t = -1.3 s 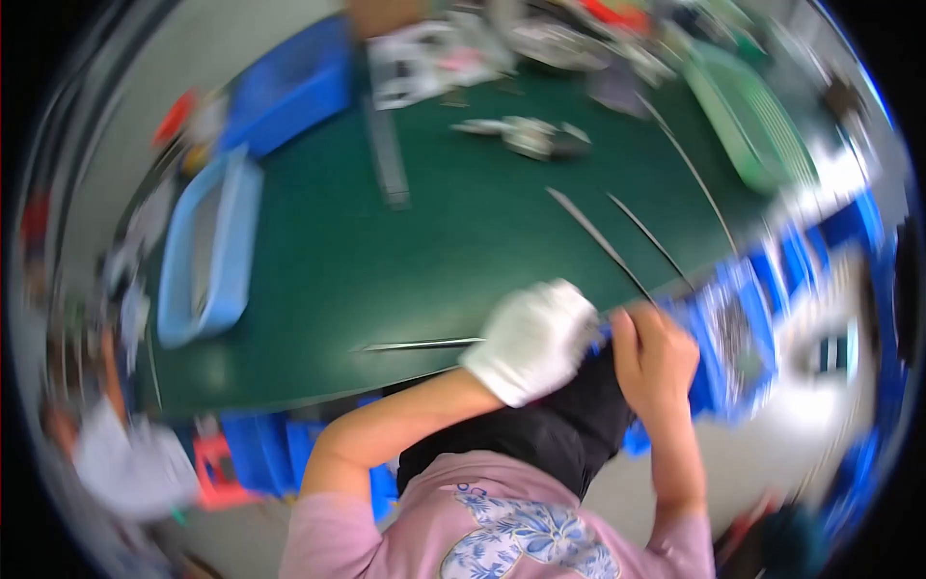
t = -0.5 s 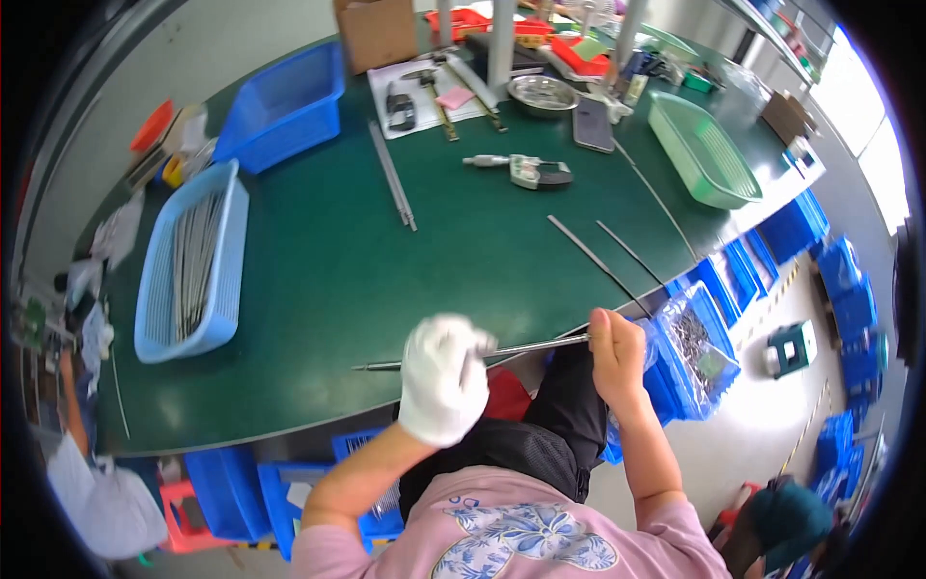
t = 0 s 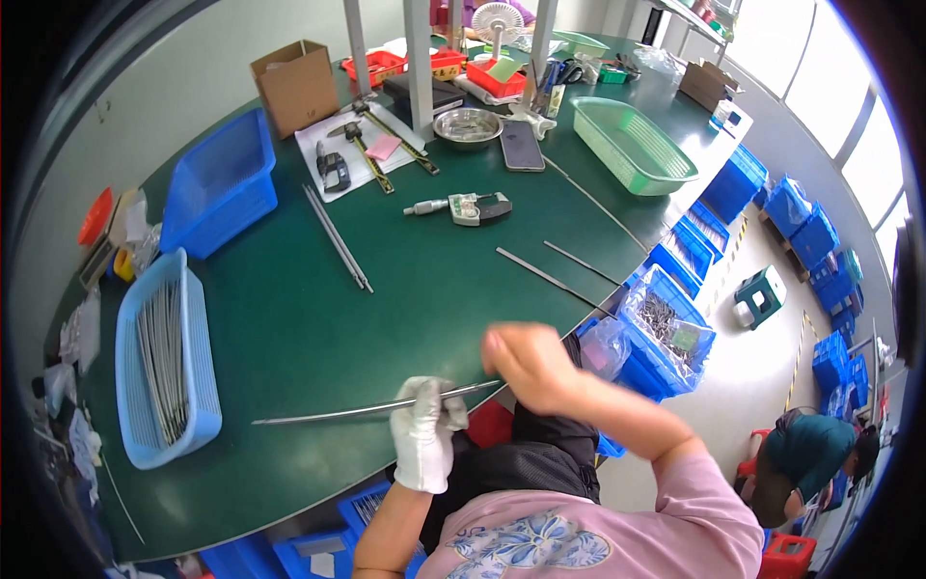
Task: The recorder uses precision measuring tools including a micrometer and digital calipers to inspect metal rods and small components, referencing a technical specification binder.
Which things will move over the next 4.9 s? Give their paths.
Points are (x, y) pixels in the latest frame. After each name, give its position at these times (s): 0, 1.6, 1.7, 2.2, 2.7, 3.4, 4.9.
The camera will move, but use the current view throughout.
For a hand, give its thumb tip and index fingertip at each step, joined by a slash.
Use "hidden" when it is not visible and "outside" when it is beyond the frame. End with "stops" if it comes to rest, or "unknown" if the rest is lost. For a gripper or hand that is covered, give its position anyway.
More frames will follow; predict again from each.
long steel rod: (383, 407) (462, 394) (459, 398) (456, 398) (459, 403) (460, 404) (461, 410)
digital micrometer: (466, 208) (578, 371) (574, 372) (575, 373) (565, 373) (559, 372) (566, 379)
left hand: (431, 380)/(446, 386) (500, 387)/(508, 420) (498, 390)/(506, 422) (496, 399)/(507, 413) (490, 402)/(503, 418) (480, 399)/(492, 419) (488, 409)/(499, 429)
right hand: (481, 342)/(493, 356) (607, 317)/(560, 369) (597, 319)/(555, 370) (604, 317)/(554, 371) (595, 320)/(544, 379) (590, 324)/(531, 376) (591, 332)/(540, 381)

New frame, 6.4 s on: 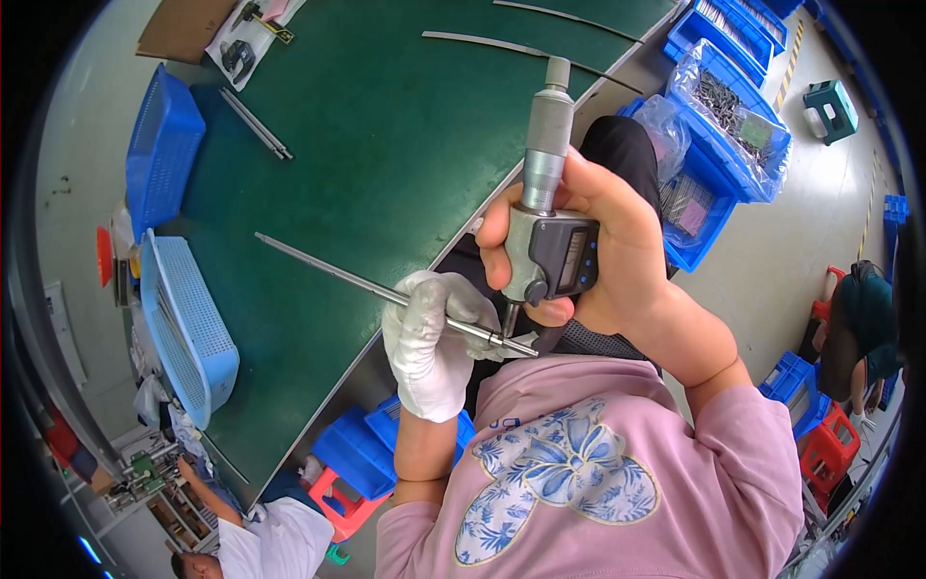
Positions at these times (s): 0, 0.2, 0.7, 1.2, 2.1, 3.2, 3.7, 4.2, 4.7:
long steel rod: (394, 297) (394, 295) (394, 296) (393, 302) (390, 295) (436, 242) (435, 224) (435, 225) (447, 224)
digital micrometer: (537, 226) (539, 225) (536, 225) (539, 230) (421, 75) (352, 54) stops
small flat file: (570, 17) (570, 17) (570, 17) (570, 17) (570, 17) (570, 17) (570, 17) (635, 34) (574, 208)
left hand: (422, 287)/(454, 312) (421, 287)/(456, 313) (412, 286)/(449, 314) (415, 291)/(450, 319) (437, 289)/(467, 301) (496, 262)/(506, 259) (512, 210)/(519, 194) (513, 205)/(519, 189) (505, 209)/(520, 183)
right hand: (571, 135)/(488, 228) (580, 129)/(491, 233) (575, 132)/(477, 241) (583, 135)/(488, 231) (421, 78)/(437, 90) (574, 199)/(574, 203) (612, 73)/(612, 71) (655, 60)/(651, 61) (583, 223)/(577, 214)

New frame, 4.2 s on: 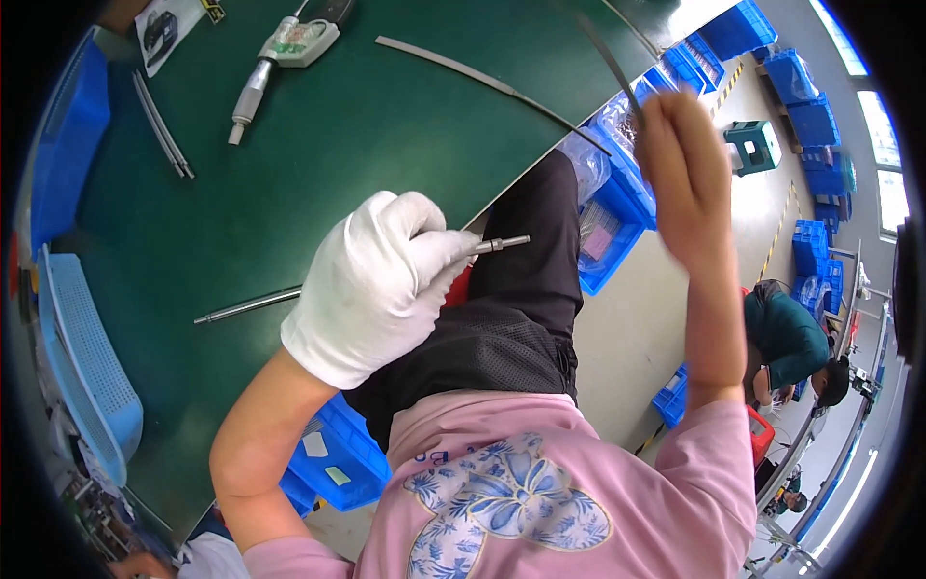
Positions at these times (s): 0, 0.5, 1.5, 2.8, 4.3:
long steel rod: (362, 279) (376, 279) (380, 282) (362, 292) (401, 251)
small flat file: (631, 96) (515, 264) (504, 254) (515, 251) hidden
left hand: (451, 259)/(464, 246) (441, 262)/(464, 238) (439, 266)/(466, 240) (457, 260)/(473, 246) (510, 263)/(501, 257)
right hand: (640, 126)/(632, 124) (523, 279)/(518, 270) (511, 279)/(511, 280) (520, 267)/(517, 271) (576, 243)/(563, 233)

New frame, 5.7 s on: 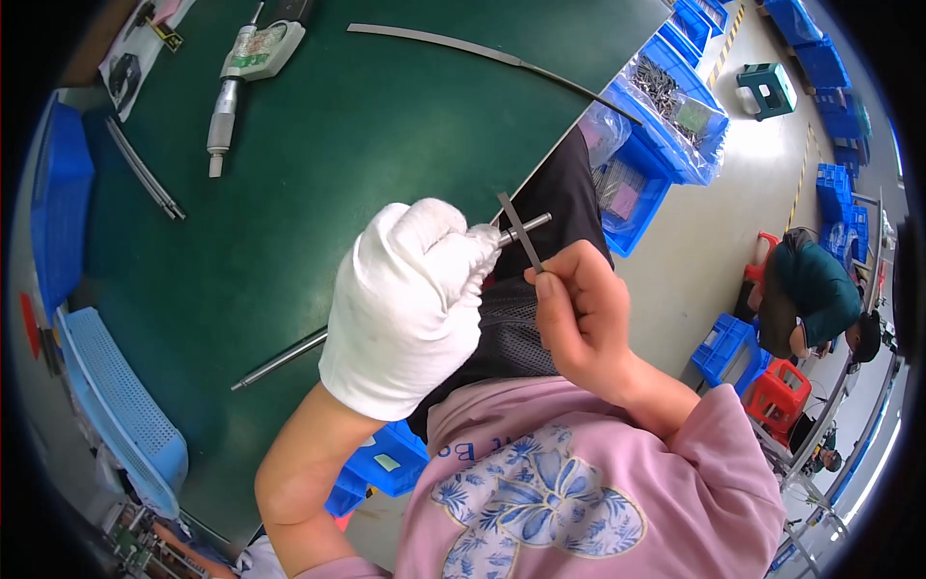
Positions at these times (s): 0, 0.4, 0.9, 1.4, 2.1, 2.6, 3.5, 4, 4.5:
long steel rod: (391, 297) (396, 299) (397, 298) (394, 296) (405, 290) (396, 326) (379, 314) stops
small flat file: (537, 266) (524, 248) (520, 246) (525, 257) (556, 197) (566, 218) (519, 253) (501, 263) (498, 258)
left hand: (480, 250)/(472, 252) (472, 253)/(474, 254) (470, 256)/(480, 251) (471, 257)/(480, 252) (472, 254)/(476, 247) (490, 253)/(477, 269) (447, 273)/(452, 260) (443, 275)/(454, 257) (449, 266)/(448, 261)
right hand: (532, 272)/(542, 276) (531, 273)/(541, 275) (532, 271)/(542, 272) (529, 274)/(539, 275) (536, 220)/(547, 236) (540, 260)/(562, 275) (523, 270)/(512, 291) (499, 279)/(492, 294) (496, 277)/(490, 293)

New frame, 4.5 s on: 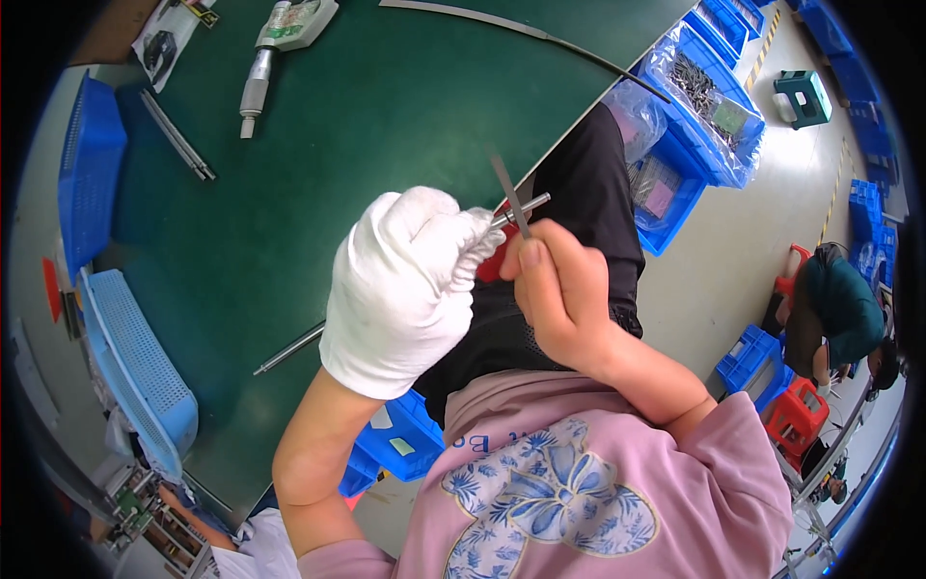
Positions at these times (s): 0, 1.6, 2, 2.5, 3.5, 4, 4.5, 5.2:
long steel rod: (401, 278) (356, 313) (367, 247) (257, 344) (245, 336) (311, 382) (335, 374) (339, 367)
digital micrometer: (288, 29) (288, 29) (288, 29) (288, 29) outside (601, 262) (610, 315) (595, 307)
small flat file: (525, 233) outside stops
left hand: (473, 235)/(472, 227) (502, 253)/(495, 254) (345, 309)/(324, 303) (294, 310)/(337, 304) (265, 313)/(308, 310) (333, 360)/(389, 356) (360, 357)/(413, 363) (369, 351)/(411, 355)
right hand: (522, 250)/(515, 268) (508, 201)/(532, 221) (533, 173)/(560, 213) (371, 136)/(355, 95) (250, 12)/(244, 1) (715, 123)/(516, 245) (730, 126)/(528, 345) (702, 136)/(518, 320)

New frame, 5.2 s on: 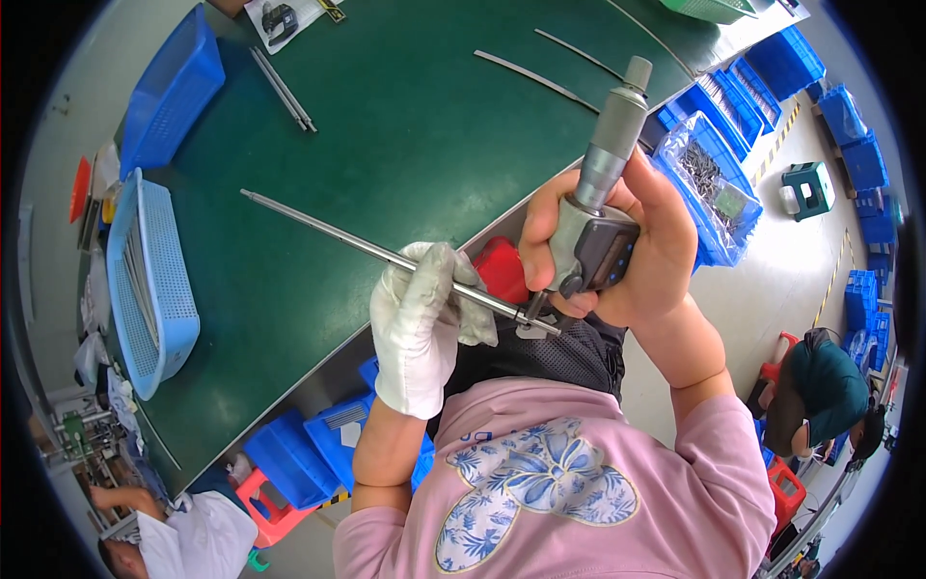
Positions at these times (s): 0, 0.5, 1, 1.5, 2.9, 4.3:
digital micrometer: (587, 220) (579, 218) (559, 215) (561, 217) (559, 213) (564, 0)
left hand: (430, 249)/(455, 268) (429, 243)/(457, 270) (424, 248)/(450, 272) (419, 251)/(448, 274) (415, 250)/(442, 272) (349, 22)/(346, 39)
right hand: (646, 136)/(544, 211) (640, 126)/(535, 223) (623, 129)/(514, 220) (616, 132)/(514, 225) (608, 137)/(511, 222) (542, 2)/outside

